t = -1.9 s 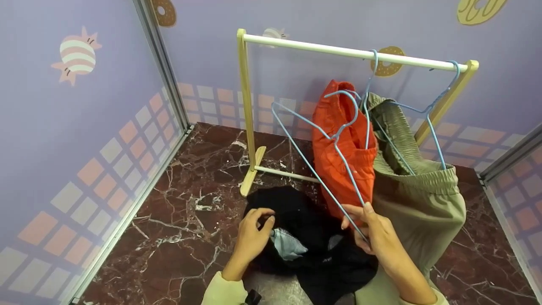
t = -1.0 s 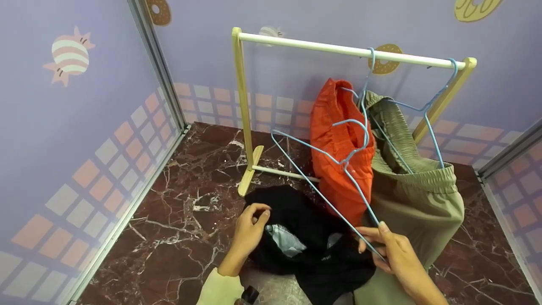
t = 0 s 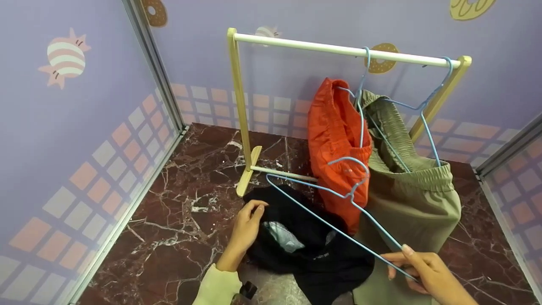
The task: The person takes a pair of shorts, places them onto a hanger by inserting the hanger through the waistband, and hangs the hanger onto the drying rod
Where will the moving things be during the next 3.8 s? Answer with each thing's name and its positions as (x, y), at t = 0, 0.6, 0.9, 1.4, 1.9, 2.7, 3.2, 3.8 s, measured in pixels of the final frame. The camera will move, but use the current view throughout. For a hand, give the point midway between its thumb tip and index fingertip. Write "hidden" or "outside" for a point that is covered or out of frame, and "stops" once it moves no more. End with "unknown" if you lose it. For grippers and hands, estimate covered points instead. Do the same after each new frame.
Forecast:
blue wire hanger: (347, 200) (353, 232) (343, 242) (335, 242) (324, 241) (315, 236) (308, 236) (302, 241)
left hand: (263, 201) (263, 201) (269, 205) (275, 211) (279, 215) (283, 222) unknown
right hand: (390, 247) (413, 268) (411, 275) (402, 274) (390, 269) (376, 267) (369, 267) (359, 261)

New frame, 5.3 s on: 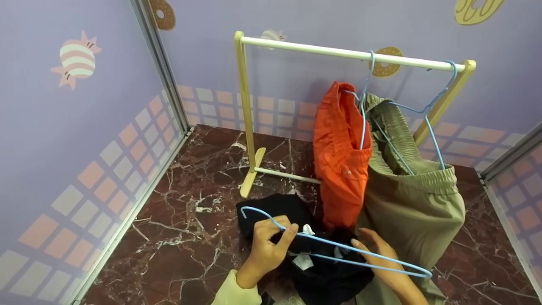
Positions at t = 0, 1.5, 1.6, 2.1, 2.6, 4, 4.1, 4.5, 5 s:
blue wire hanger: (295, 234) (285, 227) (286, 227) (290, 228) (293, 230) (295, 231) stops
left hand: (290, 228) (279, 222) (280, 222) (287, 225) (288, 228) (287, 227) (287, 227) (289, 226) (293, 229)
right hand: (352, 231) (382, 240) (386, 239) (397, 236) (397, 237) (393, 234) (393, 234) (381, 233) (373, 233)

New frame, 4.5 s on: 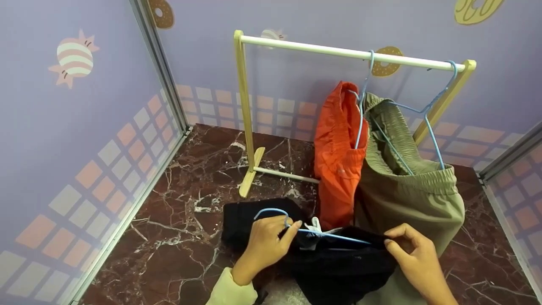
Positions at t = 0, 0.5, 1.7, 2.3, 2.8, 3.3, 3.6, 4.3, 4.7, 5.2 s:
blue wire hanger: (296, 230) (297, 231) (296, 232) (297, 234) (296, 233) (301, 231) (307, 230) (318, 224) (322, 221) (327, 227)
black shorts: (318, 259) (318, 260) (317, 261) (317, 262) (317, 263) (320, 263) (324, 263) (332, 261) stops
left hand: (289, 226) (292, 229) (290, 230) (292, 231) (292, 231) (295, 231) (293, 230) (281, 222) (276, 222) (273, 222)
right hand: (380, 233) (373, 233) (350, 249) (346, 249) (352, 248) (363, 248) (369, 245) (381, 244) (386, 244) (374, 249)

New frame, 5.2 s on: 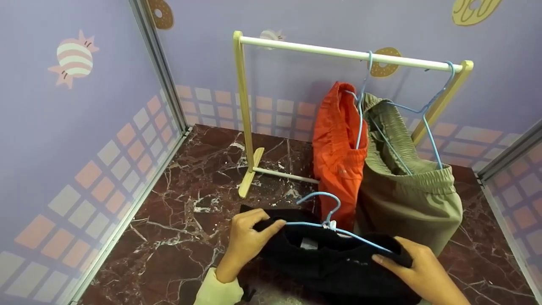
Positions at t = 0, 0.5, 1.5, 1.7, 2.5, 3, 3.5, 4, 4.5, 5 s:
blue wire hanger: (326, 227) (331, 233) (334, 229) (336, 226) (344, 167) (342, 134) (331, 115) (318, 95) (303, 84) hidden
black shorts: (332, 263) (328, 266) (325, 269) (327, 268) (333, 228) (330, 206) (319, 190) (305, 173) (292, 162) hidden
left hand: (272, 221) (271, 221) (269, 221) (269, 215) (278, 198) (284, 211) (282, 220) (274, 228) (274, 232) unknown
right hand: (373, 249) (364, 253) (379, 267) (383, 264) (368, 228) (352, 201) (336, 179) (318, 157) (302, 140) unknown

